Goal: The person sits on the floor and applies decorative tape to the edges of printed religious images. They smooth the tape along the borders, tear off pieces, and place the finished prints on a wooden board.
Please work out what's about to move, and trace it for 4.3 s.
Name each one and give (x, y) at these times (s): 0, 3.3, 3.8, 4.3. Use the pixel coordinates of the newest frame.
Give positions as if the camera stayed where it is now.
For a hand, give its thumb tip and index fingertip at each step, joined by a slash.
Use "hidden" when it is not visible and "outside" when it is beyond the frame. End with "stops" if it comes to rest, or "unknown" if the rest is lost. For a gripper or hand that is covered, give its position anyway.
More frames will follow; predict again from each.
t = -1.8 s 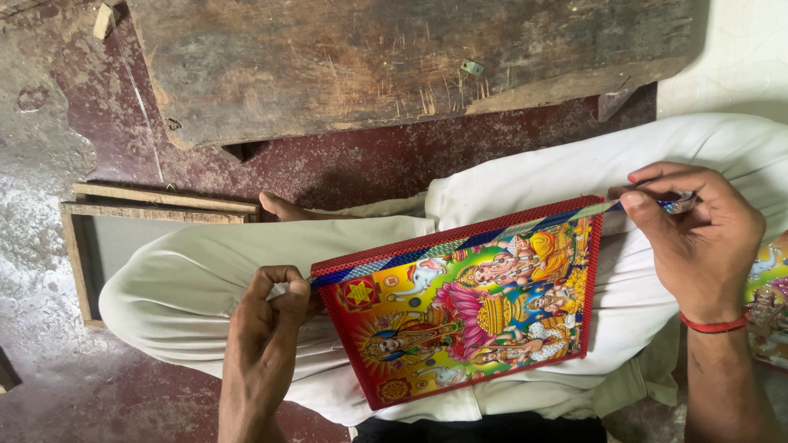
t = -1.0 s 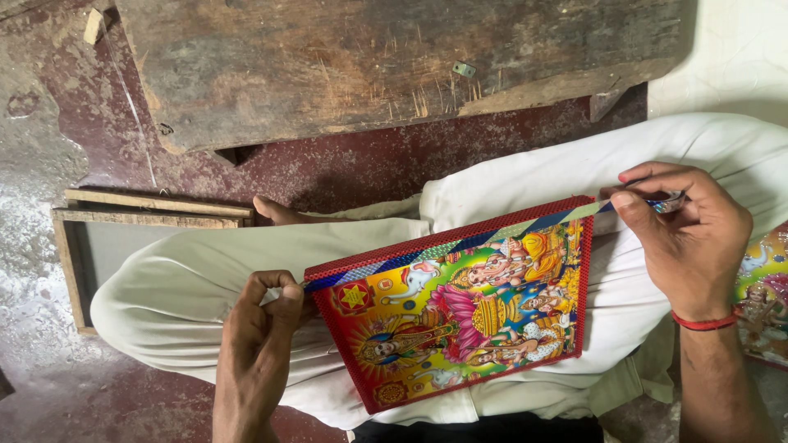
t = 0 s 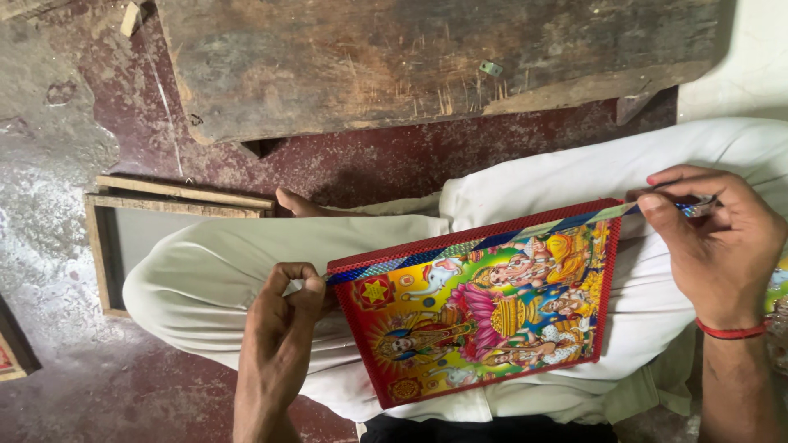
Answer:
red-bordered deity picture: (480, 305) (475, 261) hidden hidden
roll of blue striped decorative tape: (697, 207) (651, 197) hidden hidden
left hand: (311, 281)/(318, 292) (327, 241)/(331, 238) unknown
right hand: (649, 198)/(670, 188) (618, 199)/(626, 186) unknown

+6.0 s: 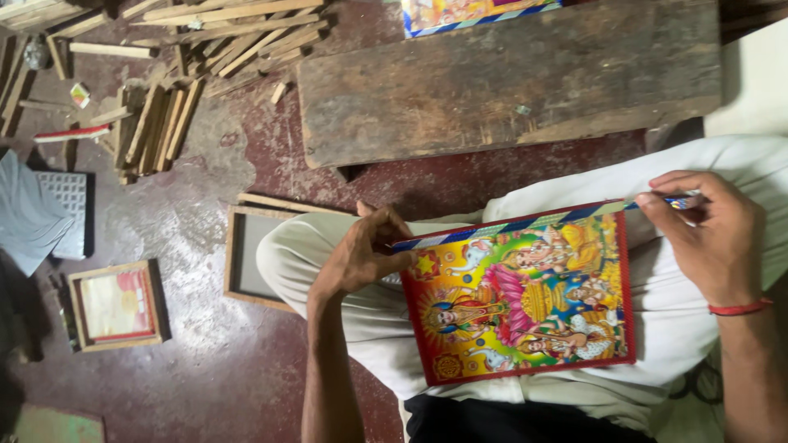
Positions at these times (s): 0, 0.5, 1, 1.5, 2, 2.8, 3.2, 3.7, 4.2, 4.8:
red-bordered deity picture: (520, 295) (518, 288) (516, 286) (510, 286) stops
left hand: (413, 258)/(405, 239) (414, 263)/(409, 239) (411, 263)/(409, 241) (409, 263)/(407, 244) (410, 264)/(408, 245) (410, 262)/(409, 243) (410, 264)/(409, 244) (410, 265)/(409, 245) (411, 265)/(409, 246) (419, 258)/(423, 235)

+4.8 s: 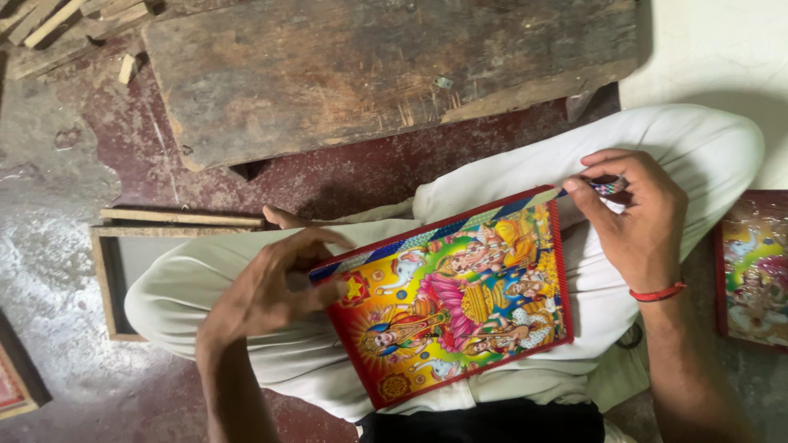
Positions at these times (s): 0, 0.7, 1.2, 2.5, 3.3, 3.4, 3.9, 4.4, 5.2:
red-bordered deity picture: (446, 299) (459, 285) (468, 274) (467, 273) (465, 287) (464, 290) stops
roll of blue striped decorative tape: (608, 187) (616, 187) (643, 194) (643, 187) (630, 189) (637, 191) (644, 196) (639, 195) (628, 195)
left hand: (342, 287)/(344, 253) (416, 253)/(413, 210) (430, 248)/(471, 206) (423, 253)/(479, 206) (416, 272)/(470, 221) (418, 274)/(472, 221) (419, 269)/(474, 218) (420, 271)/(476, 220) (415, 276)/(474, 224)
right hand: (571, 180)/(589, 176) (581, 179)/(597, 175) (601, 185)/(620, 179) (605, 186)/(630, 179) (597, 191)/(611, 182) (601, 194)/(617, 186) (610, 200)/(627, 195) (607, 199)/(625, 194) (595, 195)/(611, 191)

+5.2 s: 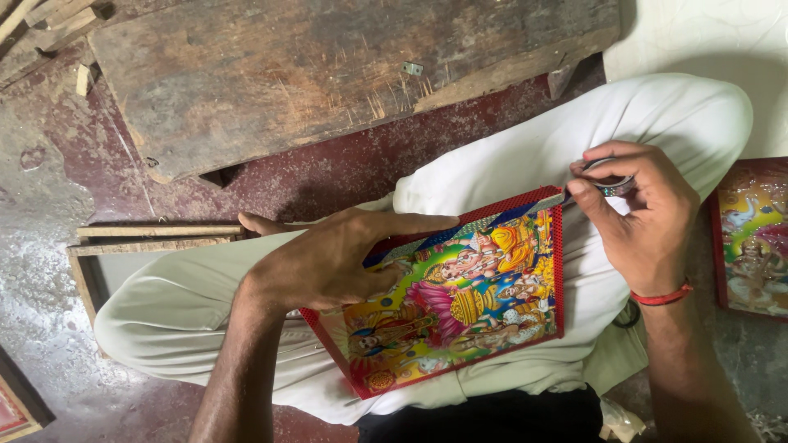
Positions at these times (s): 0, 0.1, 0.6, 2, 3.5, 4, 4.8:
red-bordered deity picture: (441, 295) (440, 296) (440, 298) (433, 312) (435, 294) (455, 287) (451, 291)
roll of blue striped decorative tape: (609, 178) (610, 178) (608, 179) hidden (526, 164) (526, 165) (516, 166)
left hand: (392, 279)/(449, 221) (391, 278)/(448, 221) (392, 282)/(448, 227) (337, 292)/(360, 244) (386, 250)/(404, 199) (535, 198)/(517, 148) (523, 199)/(541, 154)
right hand: (576, 180)/(592, 174) (577, 181)/(593, 174) (573, 183)/(590, 173) (464, 230)/(457, 211) (519, 205)/(485, 192) (541, 185)/(505, 151) (408, 57)/(403, 51)

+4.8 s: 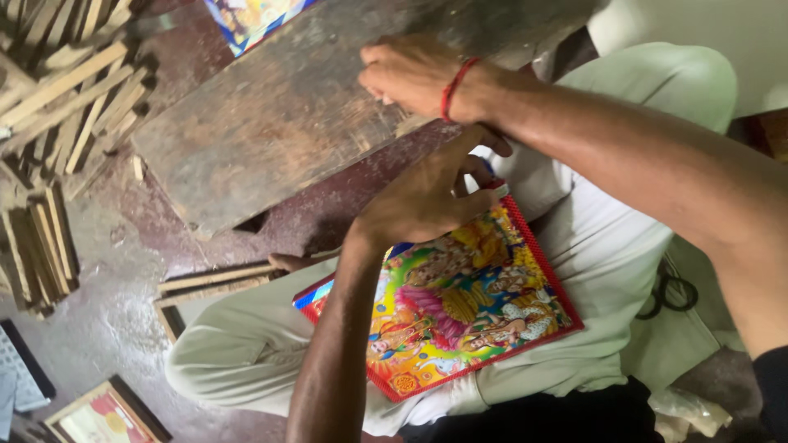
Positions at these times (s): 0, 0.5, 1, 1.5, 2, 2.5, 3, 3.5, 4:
red-bordered deity picture: (441, 295) (456, 291) (466, 282) (466, 288) (467, 288) (473, 290) (474, 287) (468, 286) (445, 267)
roll of blue striped decorative tape: (483, 169) (501, 157) (520, 143) (537, 147) (549, 151) (551, 159) (547, 153) (544, 142) (524, 124)
small razor blade: hidden hidden (550, 157) (507, 198) (507, 203) (507, 207) (501, 200) (491, 199) hidden
left hand: (493, 199)/(506, 152) (509, 199)/(529, 156) (508, 207)/(533, 149) (503, 217)/(540, 157) (511, 199)/(565, 133) (531, 174)/(577, 128) (535, 176)/(573, 125) (535, 160)/(570, 109) (515, 133)/(539, 80)
right hand: (369, 91)/(363, 86) (375, 83)/(371, 88) (569, 159)/(555, 133) (537, 205)/(530, 186) (535, 202)/(530, 184) (539, 216)/(540, 199) (528, 204)/(539, 186) (519, 204)/(526, 183) (532, 194)/(522, 166)

